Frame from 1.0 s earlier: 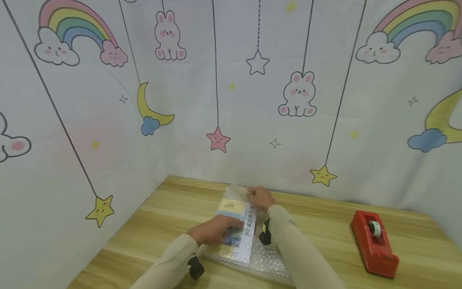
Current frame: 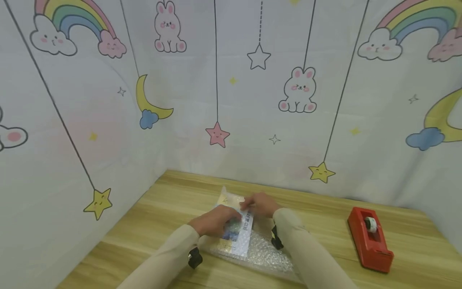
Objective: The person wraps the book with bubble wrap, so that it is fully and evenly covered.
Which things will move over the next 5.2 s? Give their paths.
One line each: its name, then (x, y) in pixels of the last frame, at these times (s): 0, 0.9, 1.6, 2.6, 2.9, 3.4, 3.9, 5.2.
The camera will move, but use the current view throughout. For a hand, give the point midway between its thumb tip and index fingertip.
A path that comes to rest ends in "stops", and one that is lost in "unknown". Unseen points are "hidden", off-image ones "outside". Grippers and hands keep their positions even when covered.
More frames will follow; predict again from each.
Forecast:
bubble wrap sheet: (245, 234) (244, 237) (245, 236) (243, 233) (242, 232) (233, 230) stops
left hand: (229, 223) (225, 217) (225, 217) (226, 218) (226, 217) (226, 217) (223, 216) (226, 223)
right hand: (240, 207) (242, 211) (283, 236) unknown

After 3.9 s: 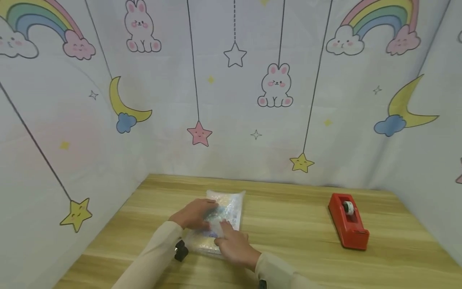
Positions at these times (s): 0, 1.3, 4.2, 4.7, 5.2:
right hand: (214, 227) (211, 241) unknown

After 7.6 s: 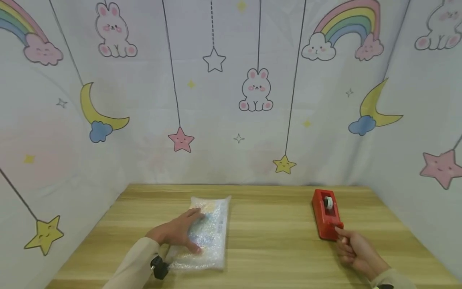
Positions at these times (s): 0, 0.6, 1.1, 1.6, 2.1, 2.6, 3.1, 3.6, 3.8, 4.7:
strip of clear tape: (334, 222) (334, 223) (334, 223) (314, 222) (289, 222) (247, 211) (223, 206) (208, 208) stops

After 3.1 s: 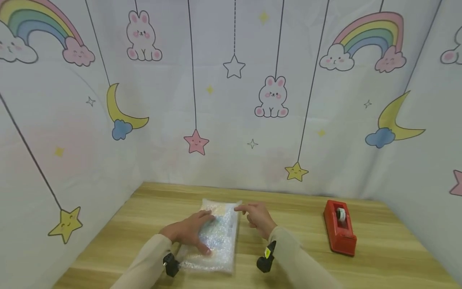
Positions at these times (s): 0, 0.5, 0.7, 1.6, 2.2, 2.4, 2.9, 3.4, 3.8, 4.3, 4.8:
strip of clear tape: (235, 210) (219, 211) (217, 212) (218, 212) (221, 210) (222, 209) (220, 213) (222, 209) (217, 204) (220, 206) (221, 212)
right hand: (233, 208) (219, 211) (217, 212) (218, 213) (219, 210) (221, 208) (217, 215) (219, 207) (214, 199) (215, 203) (221, 211)

